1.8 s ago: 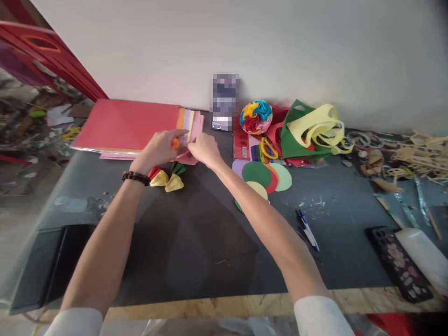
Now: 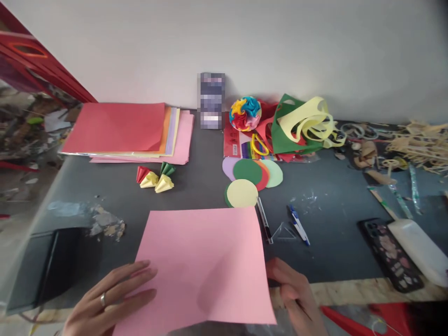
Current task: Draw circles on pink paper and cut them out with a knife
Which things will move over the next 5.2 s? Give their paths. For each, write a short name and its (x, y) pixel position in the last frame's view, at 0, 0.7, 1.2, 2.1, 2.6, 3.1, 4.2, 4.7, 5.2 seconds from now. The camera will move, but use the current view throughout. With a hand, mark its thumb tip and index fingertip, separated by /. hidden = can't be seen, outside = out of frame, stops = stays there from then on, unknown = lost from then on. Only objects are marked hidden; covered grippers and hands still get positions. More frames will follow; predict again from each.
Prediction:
pink paper sheet: (199, 269) (184, 261) (182, 262) (179, 264) (173, 268) (199, 261) (199, 259) (199, 259) (206, 259)
clear triangle ruler: (283, 232) (283, 232) (280, 231) (283, 223) (253, 227) (269, 237) (197, 255) (185, 252) (190, 250)
blue and white drawing compass: (299, 225) (299, 225) (299, 225) (299, 225) (299, 225) (299, 225) (299, 225) (291, 221) (262, 256)
left hand: (125, 326)/(153, 299) (112, 294)/(135, 283) unknown
right hand: (274, 284)/(256, 286) (262, 256)/(258, 255) (281, 238)/(280, 228) (289, 228)/(287, 226) (254, 231)/(252, 224) (269, 223)/(269, 218) (207, 284)/(201, 257) (293, 228)/(299, 216) (255, 261)/(259, 250)

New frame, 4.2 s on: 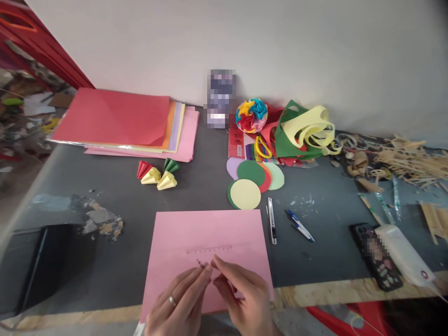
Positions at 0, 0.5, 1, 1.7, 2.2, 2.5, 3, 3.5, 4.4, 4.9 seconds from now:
pink paper sheet: (208, 259) (208, 259) (215, 260) (214, 261) (214, 261) (214, 261) (219, 261) (222, 261) stops
clear triangle ruler: (209, 256) (191, 252) (197, 250) (198, 253) (198, 253) (198, 251) (202, 251) (206, 252) (192, 246) (190, 245)
blue and white drawing compass: (300, 225) (299, 224) (281, 257) (225, 267) (231, 292) (269, 260) (284, 242) (271, 237) (247, 229) (202, 216)
left hand: (194, 286)/(210, 270) (171, 279)/(190, 262) (193, 276)/(205, 259) (211, 294)/(210, 303) (209, 294)/(214, 295) (188, 288)/(208, 269) (199, 289)/(212, 267) (199, 288)/(215, 264) (179, 281)/(197, 255) (181, 276)/(197, 252)
right hand: (217, 286)/(214, 258) (297, 231)/(303, 220) (264, 262)/(267, 252) (214, 282)/(222, 279) unknown

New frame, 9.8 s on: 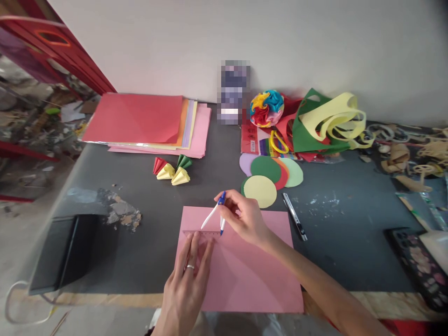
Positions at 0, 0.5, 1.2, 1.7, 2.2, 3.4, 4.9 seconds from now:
blue and white drawing compass: (217, 209) (217, 210) (214, 212) (213, 211) (190, 225) (194, 214) (194, 240)
right hand: (218, 208)/(216, 203) (216, 205)/(214, 202) (216, 207)/(210, 199) (215, 200)/(206, 196) (204, 236)/(188, 239) (197, 205)/(196, 208) (166, 264)/(181, 272)

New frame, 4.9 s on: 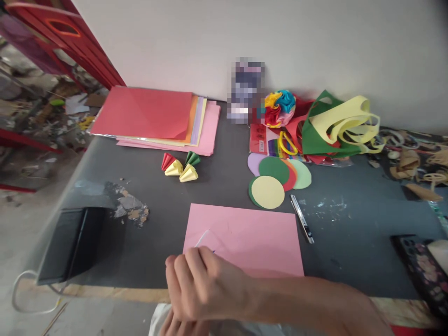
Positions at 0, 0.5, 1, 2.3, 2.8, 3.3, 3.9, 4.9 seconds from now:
blue and white drawing compass: (204, 238) (208, 240) (231, 228) (226, 229) (208, 234) (188, 240) (217, 240) (215, 230)
right hand: (176, 261)/(191, 269) (211, 208)/(229, 230) (241, 197)/(250, 214) (232, 209)/(238, 226) (189, 211)/(208, 223) (178, 260)/(202, 264) (216, 246)/(231, 249) (226, 229)/(226, 235)

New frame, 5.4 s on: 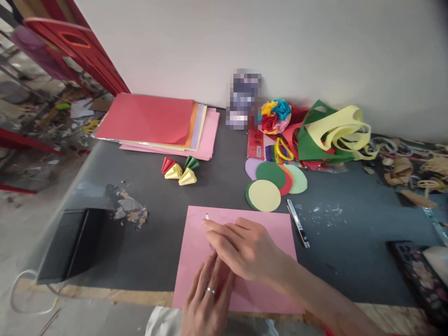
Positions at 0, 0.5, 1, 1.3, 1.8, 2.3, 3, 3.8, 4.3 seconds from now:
pink paper sheet: (237, 259) (213, 256) stops
clear triangle ruler: (202, 259) (199, 254) (229, 246) (230, 243) stops
blue and white drawing compass: (208, 217) (275, 262) (277, 266) (277, 265) (274, 262) (282, 246) (243, 211) (243, 212) (248, 216)
left hand: (219, 291)/(234, 271) (185, 286)/(206, 265) (230, 273)/(241, 255) (226, 271)/(240, 251) (223, 272)/(242, 249) (222, 273)/(241, 249) (222, 272)/(242, 249) (222, 270)/(242, 247) (222, 268)/(243, 248)
right hand: (220, 239)/(210, 240) (267, 242)/(258, 244) (272, 247)/(264, 249) (272, 246)/(267, 250) (269, 246)/(267, 250) (280, 226)/(279, 232) (239, 209)/(240, 202) (239, 210)/(241, 197) (252, 206)/(247, 200)

